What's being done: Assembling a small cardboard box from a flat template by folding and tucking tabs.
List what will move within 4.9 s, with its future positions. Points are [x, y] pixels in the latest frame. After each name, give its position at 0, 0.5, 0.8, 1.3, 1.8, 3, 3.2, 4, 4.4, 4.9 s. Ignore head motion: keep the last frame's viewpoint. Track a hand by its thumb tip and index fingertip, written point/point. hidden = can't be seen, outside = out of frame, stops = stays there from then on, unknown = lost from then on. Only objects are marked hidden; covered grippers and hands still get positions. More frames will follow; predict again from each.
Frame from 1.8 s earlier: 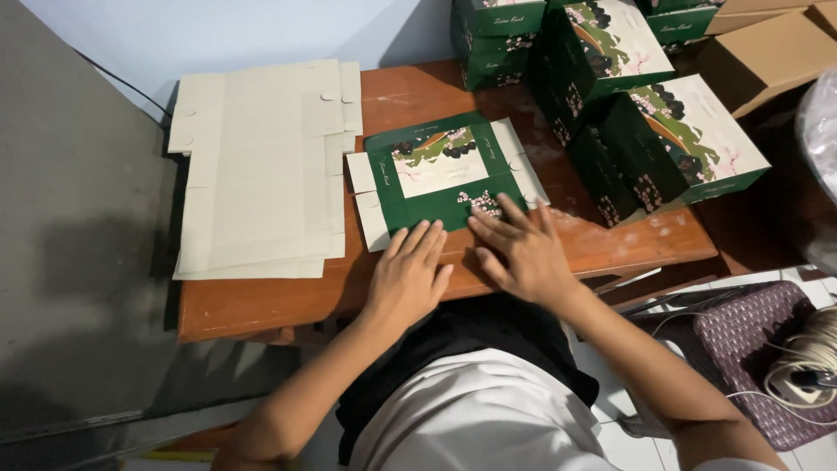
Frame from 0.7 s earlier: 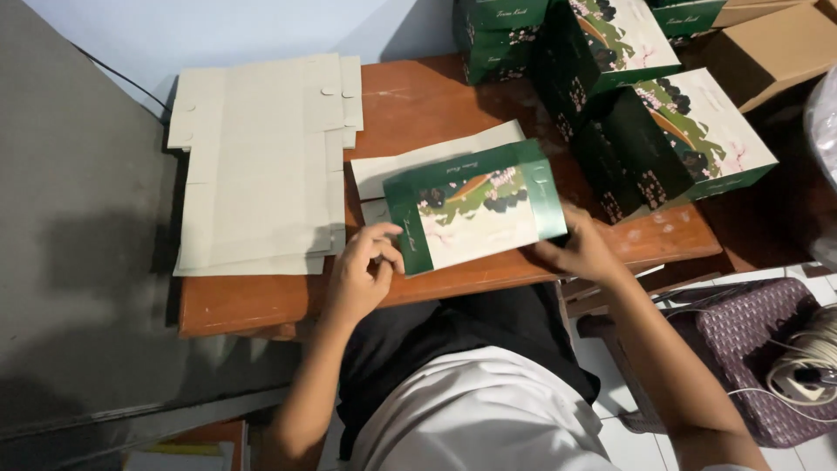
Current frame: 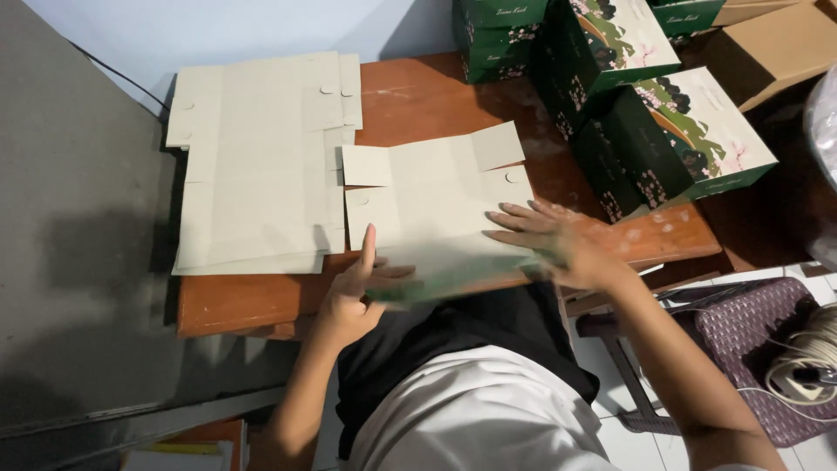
green printed cardboard box template: [442, 216] [439, 218] [436, 214] [436, 234] [437, 231] [443, 236] [446, 239] [454, 205] stops
left hand: [391, 278]/[376, 224] [361, 272]/[407, 245] [424, 161]/[418, 91] [432, 202]/[427, 167] [424, 200]/[413, 153] [387, 216]/[407, 194] [439, 266]/[449, 221] [446, 212]/[433, 203] [452, 175]/[442, 139] [457, 175]/[448, 148]
right hand: [520, 261]/[489, 240] [468, 160]/[468, 131] [448, 148]/[442, 85] [449, 202]/[450, 167] [456, 194]/[461, 150] [526, 242]/[540, 222] [519, 238]/[522, 219] [577, 198]/[564, 202] [594, 205]/[569, 199] [565, 223]/[582, 188]

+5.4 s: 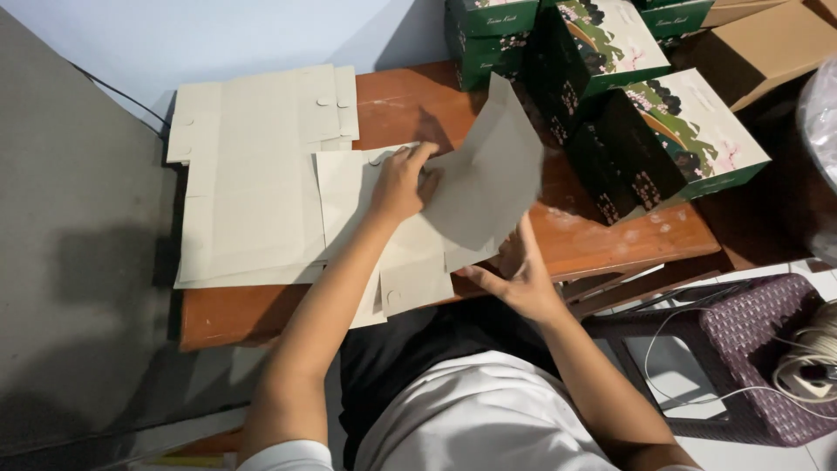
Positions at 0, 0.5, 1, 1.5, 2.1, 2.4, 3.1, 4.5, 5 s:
green printed cardboard box template: [438, 209] [443, 211] [447, 215] [441, 218] [428, 218] [428, 216] [428, 208] [452, 174] [444, 186]
left hand: [440, 174]/[439, 152] [440, 177]/[454, 155] [476, 253]/[472, 219] [462, 233]/[468, 206] [413, 154]/[415, 149] [419, 159]/[421, 154] [407, 189]/[381, 134] [388, 158]/[391, 164] [398, 158]/[397, 162]
right hand: [466, 268]/[513, 183] [465, 248]/[518, 199] [514, 221]/[567, 186] [538, 217]/[563, 190] [477, 235]/[482, 218] [469, 175]/[461, 144] [427, 143]/[433, 143] [396, 164]/[392, 147] [408, 118]/[407, 141]

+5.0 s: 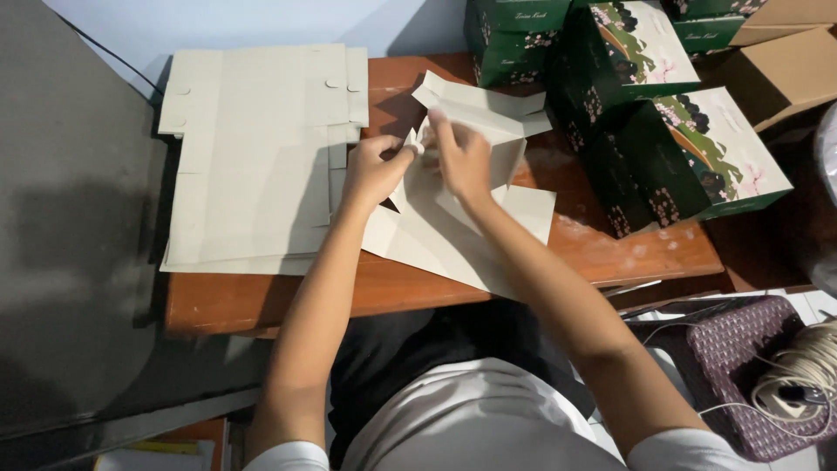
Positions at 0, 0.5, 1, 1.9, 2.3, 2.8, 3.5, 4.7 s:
green printed cardboard box template: [458, 183] [462, 180] [472, 173] [480, 170] [483, 165] [485, 163] [479, 165] [476, 165]
left hand: [412, 150]/[409, 154] [404, 142]/[405, 144] [419, 146]/[418, 151] [430, 149]/[426, 153] [433, 158]/[424, 161] [424, 166]/[417, 179] [424, 165]/[420, 183] [424, 173]/[417, 192]
right hand: [432, 110]/[425, 133] [422, 140]/[417, 138] [430, 151]/[430, 156] [440, 153]/[437, 158] [443, 162]/[442, 155] [442, 176]/[437, 173] [432, 179]/[434, 175] [433, 183]/[438, 182]

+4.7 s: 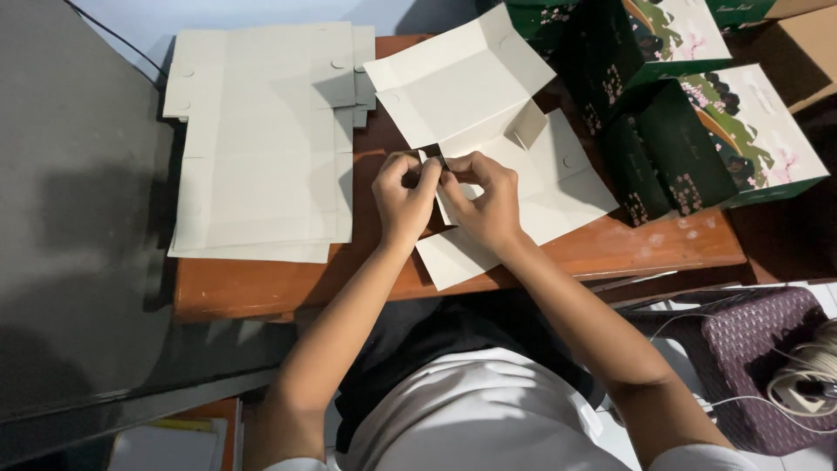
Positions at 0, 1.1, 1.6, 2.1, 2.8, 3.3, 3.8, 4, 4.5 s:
green printed cardboard box template: [487, 154] [485, 156] [488, 156] [482, 158] [468, 163] [457, 157] [453, 159] stops
left hand: [433, 162]/[425, 182] [429, 153]/[425, 157] [449, 172]/[439, 153] [423, 160]/[414, 160] [474, 130]/[449, 119] [509, 162]/[505, 159] [499, 170]/[501, 161] stops
right hand: [442, 173]/[447, 173] [443, 176]/[437, 153] [447, 186]/[433, 148] [463, 217]/[425, 186] [542, 181]/[557, 153] [540, 169]/[533, 180] [528, 166]/[517, 175] [523, 166]/[518, 177] [522, 166]/[523, 178]

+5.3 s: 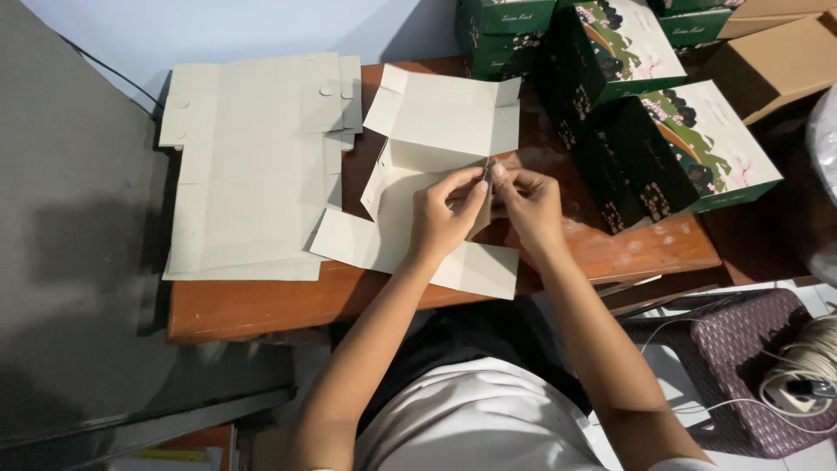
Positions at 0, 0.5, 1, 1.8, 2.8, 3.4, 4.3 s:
green printed cardboard box template: [432, 177] [435, 171] [436, 167] [439, 160] [440, 161] [441, 163] [453, 148]
left hand: [485, 181]/[482, 169] [508, 197]/[489, 173] [483, 183]/[481, 175] [439, 251]/[461, 231] [365, 209]/[351, 179] [366, 179]/[356, 158] [396, 159]/[379, 130]
right hand: [487, 165]/[486, 185] [493, 162]/[483, 183] [496, 152]/[495, 155] [489, 155]/[498, 157] [470, 205]/[481, 221] [474, 227]/[468, 225] [516, 226]/[467, 219]

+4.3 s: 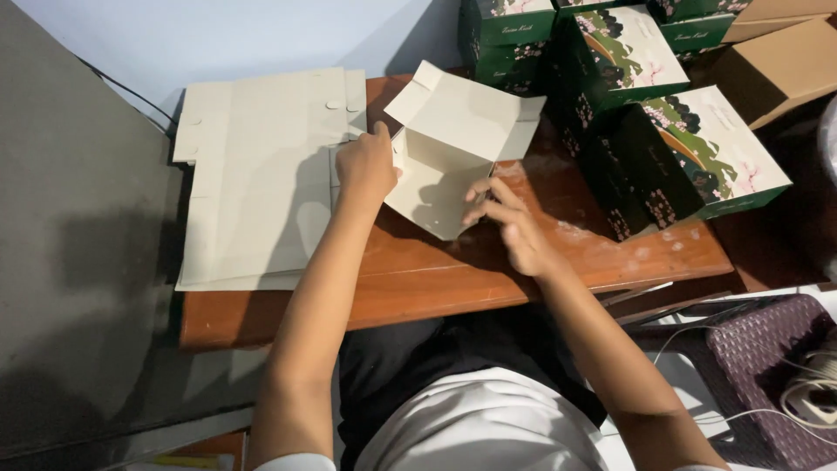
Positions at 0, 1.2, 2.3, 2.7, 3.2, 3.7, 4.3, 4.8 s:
green printed cardboard box template: [451, 157] [449, 167] [455, 163] [460, 166] [447, 186] [437, 195] [425, 209] [427, 209]
left hand: [397, 169]/[379, 141] [467, 282]/[438, 192] [456, 242]/[444, 218] [397, 152]/[403, 150] [388, 214]/[381, 175] [434, 258]/[423, 242] [495, 202]/[494, 197] [507, 190]/[499, 203]
right hand: [511, 233]/[465, 227] [428, 262]/[442, 223] [440, 248]/[445, 216] [443, 251]/[451, 236] [481, 264]/[499, 212] [517, 222]/[517, 211] [506, 213]/[504, 208] [516, 210]/[508, 212]

